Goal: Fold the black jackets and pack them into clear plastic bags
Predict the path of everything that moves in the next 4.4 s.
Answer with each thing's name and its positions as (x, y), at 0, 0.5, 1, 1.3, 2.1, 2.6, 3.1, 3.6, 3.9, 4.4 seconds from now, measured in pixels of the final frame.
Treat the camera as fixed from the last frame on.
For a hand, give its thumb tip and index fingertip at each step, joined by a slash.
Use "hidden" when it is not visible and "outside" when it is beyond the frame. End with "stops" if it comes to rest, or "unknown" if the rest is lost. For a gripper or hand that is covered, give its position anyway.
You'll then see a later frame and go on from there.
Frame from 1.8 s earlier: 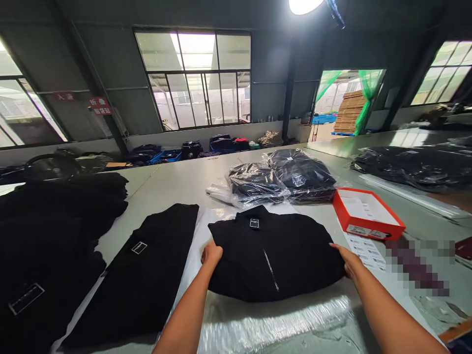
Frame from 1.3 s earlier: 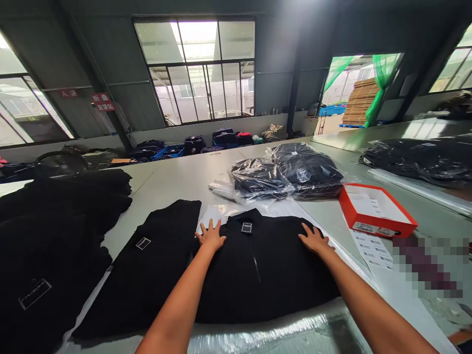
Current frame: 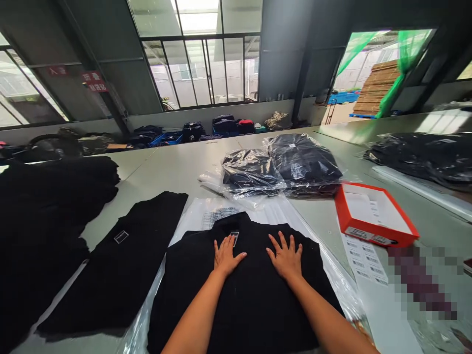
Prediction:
black jacket with hang tag: (243, 290) (243, 290) (239, 285) (240, 285) (239, 278) (239, 280) (238, 282) (242, 296) (242, 295) (242, 286)
left hand: (243, 252)/(235, 236) (236, 243)/(230, 234) (223, 238)/(227, 236) (220, 236)/(226, 236) (222, 239)/(228, 229) (225, 235)/(227, 233) (227, 249)/(233, 245) (222, 268)/(237, 266) (224, 261)/(235, 250) (227, 238)/(214, 228)
right hand: (268, 249)/(271, 235) (251, 239)/(247, 236) (229, 245)/(231, 230) (236, 235)/(234, 234) (239, 224)/(237, 223) (239, 225)/(234, 222) (242, 247)/(236, 235) (246, 266)/(243, 257) (247, 261)/(242, 250) (248, 251)/(250, 237)

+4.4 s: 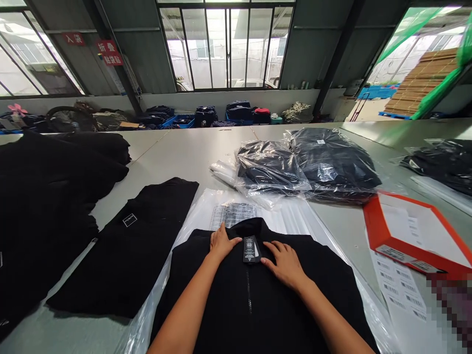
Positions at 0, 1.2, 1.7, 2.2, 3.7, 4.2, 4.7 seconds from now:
black jacket with hang tag: (254, 293) (258, 291) (317, 285) (312, 309) (268, 281) (283, 277) (285, 282)
left hand: (239, 238)/(226, 224) (237, 267)/(238, 253) (269, 213)/(267, 189) unknown
right hand: (264, 256)/(266, 240) (268, 266)/(264, 253) (322, 228)/(320, 225) (342, 265)/(345, 279) (308, 239)/(325, 233) (334, 243)/(342, 246) (339, 257)/(341, 256)

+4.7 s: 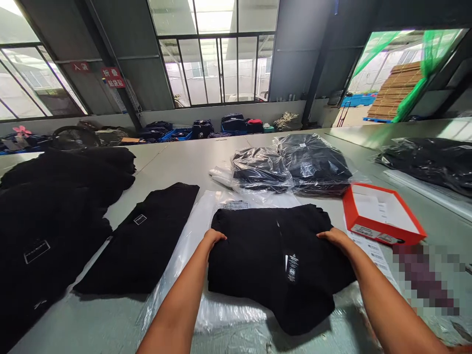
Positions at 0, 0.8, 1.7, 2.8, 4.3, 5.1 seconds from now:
black jacket with hang tag: (277, 261) (279, 272) (283, 275) (334, 286) (336, 303) (291, 277)
clear plastic bag: hidden (232, 258) (232, 258) (240, 262) (236, 264) (237, 247)
right hand: (318, 235)/(321, 235) (287, 237)/(282, 225) (293, 245)/(299, 233) (344, 255)/(347, 245) (348, 280)/(354, 270) (296, 251)/(292, 240)

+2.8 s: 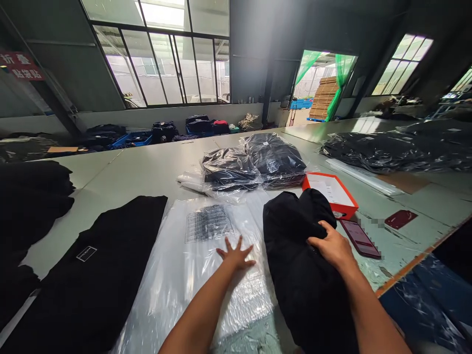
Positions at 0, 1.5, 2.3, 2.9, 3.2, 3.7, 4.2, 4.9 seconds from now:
black jacket with hang tag: (306, 267) (310, 284) (271, 271) (246, 267) (252, 263) (244, 268) stops
clear plastic bag: (221, 270) (218, 276) (216, 259) (215, 244) (237, 223) (241, 228) (230, 239) (226, 247)
left hand: (255, 262)/(250, 244) (242, 228)/(240, 222) unknown
right hand: (310, 237)/(311, 227) (317, 261)/(320, 250) (273, 245)/(268, 235) (235, 225)/(243, 217) (277, 226)/(287, 218) (287, 226)/(286, 226) (286, 232)/(287, 233) unknown

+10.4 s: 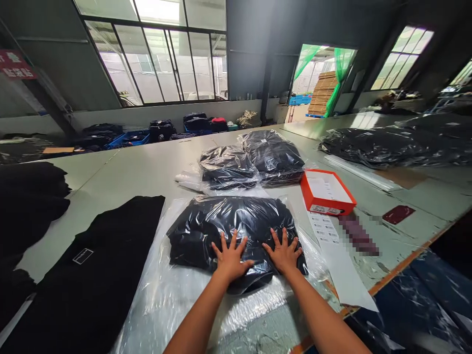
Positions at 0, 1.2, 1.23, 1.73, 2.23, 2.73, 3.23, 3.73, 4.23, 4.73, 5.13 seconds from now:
black jacket with hang tag: (236, 239) (236, 239) (236, 239) (232, 233) (244, 209) (253, 290) (242, 287) (239, 282) stops
clear plastic bag: (236, 241) (242, 247) (241, 248) (237, 242) (241, 213) (254, 295) (242, 283) (240, 266) (235, 274) (230, 283) (218, 283)
left hand: (247, 262)/(243, 237) (266, 285)/(258, 247) (266, 284)/(258, 247) (247, 276)/(241, 244) (195, 223)/(204, 210) (221, 213)/(219, 206) (231, 245)/(229, 229) (239, 226)/(238, 219) (230, 233)/(228, 233) (218, 237)/(222, 235) (169, 236)/(168, 232)
right hand: (265, 244)/(273, 230) (303, 256)/(310, 264) (303, 256)/(310, 264) (302, 216)/(302, 212) (324, 195)/(324, 189) (329, 215)/(327, 212) (267, 250)/(266, 233) (245, 225)/(246, 217) (232, 235)/(230, 228) (226, 241)/(226, 234) (199, 244)/(200, 235)

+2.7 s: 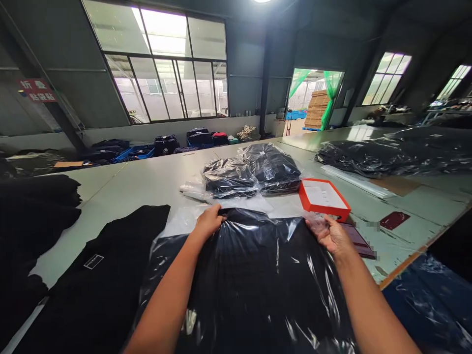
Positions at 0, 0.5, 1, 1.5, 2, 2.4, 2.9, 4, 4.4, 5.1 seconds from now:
black jacket with hang tag: (254, 285) (245, 292) (242, 288) stops
clear plastic bag: (254, 280) (244, 282) (243, 267) (238, 274) (233, 284) (222, 284) (217, 265) (198, 251) (207, 261) (219, 267)
left hand: (224, 217)/(223, 211) (234, 251)/(231, 235) (241, 232)/(239, 226) (232, 239)/(230, 240) (221, 243)/(224, 242) (174, 243)/(173, 239) (175, 245)/(174, 243) (163, 239)/(165, 230) (162, 242)/(166, 234) (212, 244)/(207, 237)
right hand: (321, 218)/(319, 214) (268, 254)/(266, 239) (246, 231)/(248, 224) (234, 240)/(232, 235) (229, 247)/(228, 241) (204, 249)/(204, 242) (185, 244)/(186, 239) (173, 229)/(174, 231) (220, 211)/(218, 213) (207, 237)/(212, 237)

